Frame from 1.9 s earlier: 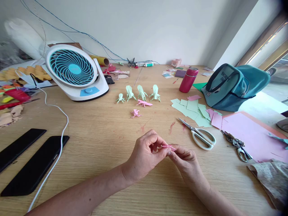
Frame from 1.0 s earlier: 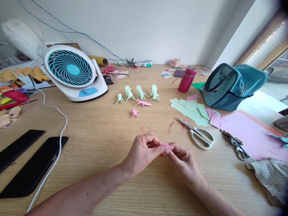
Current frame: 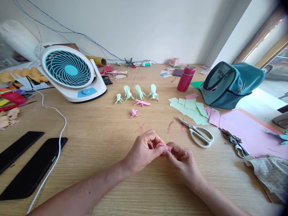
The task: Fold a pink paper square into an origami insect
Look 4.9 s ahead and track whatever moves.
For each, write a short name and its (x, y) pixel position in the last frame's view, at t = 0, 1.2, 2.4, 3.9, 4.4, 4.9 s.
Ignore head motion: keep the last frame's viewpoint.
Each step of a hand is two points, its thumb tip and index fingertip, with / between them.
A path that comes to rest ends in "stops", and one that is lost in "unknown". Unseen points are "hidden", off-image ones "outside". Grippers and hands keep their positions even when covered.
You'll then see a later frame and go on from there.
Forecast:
partly folded pink origami paper: (165, 147) (168, 144) (163, 145) (162, 141) (165, 150) (162, 143)
left hand: (170, 150)/(162, 151) (168, 141)/(163, 145) (165, 139)/(160, 146) (165, 140)/(160, 142) (167, 149)/(157, 149) (160, 136)/(164, 138)
right hand: (162, 151)/(165, 159) (165, 145)/(163, 151) (162, 148)/(164, 155) (160, 150)/(157, 155) (167, 146)/(160, 156) (166, 145)/(168, 151)

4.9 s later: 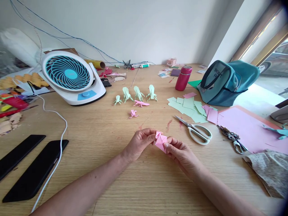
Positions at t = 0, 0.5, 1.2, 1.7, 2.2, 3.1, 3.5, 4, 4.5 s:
partly folded pink origami paper: (161, 141) (160, 140) (160, 139) (160, 140) (160, 142) (161, 143) (160, 143) (158, 142) (158, 147)
left hand: (158, 134)/(162, 136) (162, 138)/(158, 142) (160, 136)/(161, 138) (159, 137)/(160, 138) (156, 141)/(161, 130) (159, 138)/(156, 142) (160, 138)/(158, 144) (160, 135)/(160, 143) (157, 148)/(165, 150)
right hand: (165, 142)/(166, 149) (162, 144)/(163, 144) (164, 145)/(161, 137) (164, 145)/(163, 145) (166, 141)/(165, 138) (161, 145)/(159, 142) (161, 146)/(160, 148) (162, 149)/(161, 144) (168, 144)/(163, 134)

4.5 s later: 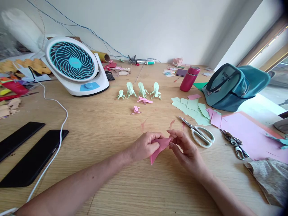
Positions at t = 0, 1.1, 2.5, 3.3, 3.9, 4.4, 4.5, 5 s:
left hand: (160, 146)/(168, 150) (169, 150)/(171, 148) (165, 141)/(169, 144) (166, 142)/(169, 142) (165, 142)/(171, 143) (165, 141)/(171, 143) (165, 141)/(171, 142) (165, 142)/(169, 144)
right hand: (171, 144)/(168, 133) (171, 147)/(169, 148) (169, 143)/(169, 141) (168, 144)/(166, 143) stops

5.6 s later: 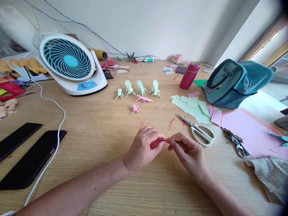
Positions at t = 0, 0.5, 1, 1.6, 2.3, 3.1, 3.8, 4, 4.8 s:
partly folded pink origami paper: (158, 142) (159, 149) (162, 148) (164, 150) (168, 146) (167, 147) (165, 139) stops
left hand: (164, 140)/(166, 141) (165, 138)/(165, 140) (163, 137)/(162, 139) (165, 141)/(167, 142) (170, 146)/(167, 145) (166, 144)/(172, 146) (165, 145)/(170, 147) (164, 144)/(171, 145) (168, 141)/(165, 139)
right hand: (170, 142)/(168, 146) (168, 142)/(166, 142) (165, 142)/(163, 144) (165, 145)/(166, 142) (173, 141)/(169, 139) (171, 143)/(169, 143) (169, 141)/(167, 145) (169, 141)/(166, 145) (170, 138)/(170, 145)

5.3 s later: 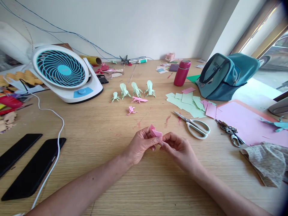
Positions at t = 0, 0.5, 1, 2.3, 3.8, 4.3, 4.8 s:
partly folded pink origami paper: (157, 134) (159, 140) (158, 140) (160, 139) (160, 138) (160, 139) (161, 134)
left hand: (164, 138)/(157, 139) (160, 136)/(160, 138) (160, 138)/(160, 142) (160, 135)/(159, 140) (159, 135)/(157, 140) (161, 137)/(160, 141) (157, 131)/(155, 135)
right hand: (158, 145)/(160, 145) (165, 141)/(165, 145) (164, 142)/(163, 146) (165, 139)/(165, 142) (167, 137)/(166, 140) (165, 139)/(163, 142) (166, 135)/(167, 140)

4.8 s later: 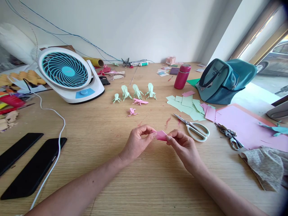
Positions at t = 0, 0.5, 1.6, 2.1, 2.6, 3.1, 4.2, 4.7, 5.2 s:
partly folded pink origami paper: (161, 136) (161, 138) (162, 137) (162, 139) (164, 139) (162, 139) (167, 138) (167, 142) (159, 148)
left hand: (157, 133)/(155, 137) (160, 135)/(160, 136) (160, 143)/(166, 133) (156, 137)/(165, 132) (158, 148)/(171, 133) (156, 145)/(164, 132) (156, 145)/(170, 136) (157, 147)/(169, 137) (168, 138)/(171, 142)
right hand: (166, 136)/(167, 141) (165, 138)/(166, 143) (161, 141)/(162, 140) (163, 139)/(162, 136) (165, 137)/(168, 134) (165, 140)/(167, 130) (169, 133)/(169, 136) (173, 130)/(174, 133) (166, 142)/(166, 144)

